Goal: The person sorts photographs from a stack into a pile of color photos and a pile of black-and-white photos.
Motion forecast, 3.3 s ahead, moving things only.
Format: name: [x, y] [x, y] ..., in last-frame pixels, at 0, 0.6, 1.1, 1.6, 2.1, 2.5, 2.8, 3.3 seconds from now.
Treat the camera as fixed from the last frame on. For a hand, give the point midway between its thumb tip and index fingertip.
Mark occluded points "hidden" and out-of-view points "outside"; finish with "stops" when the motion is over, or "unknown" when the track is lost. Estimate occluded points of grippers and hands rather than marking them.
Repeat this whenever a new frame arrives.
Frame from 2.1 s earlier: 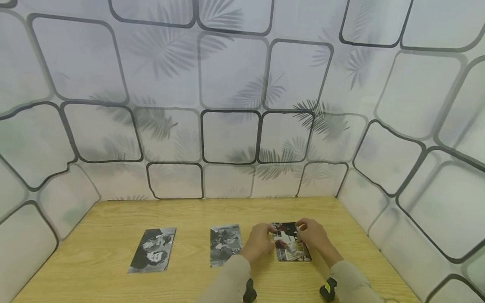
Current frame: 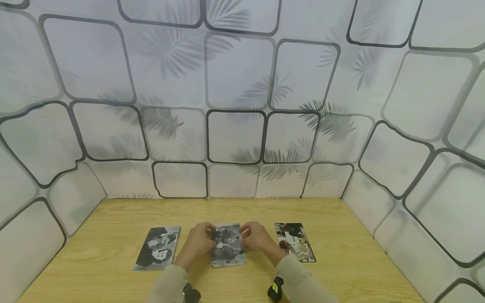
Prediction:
black-and-white group photograph: [227, 245] [202, 241] [178, 243] [166, 242] [161, 244] stops
left hand: [214, 237] [190, 235] [167, 235] [157, 235] [152, 236] stops
right hand: [240, 238] [219, 236] [196, 238] [185, 237] [179, 238] [177, 240] stops

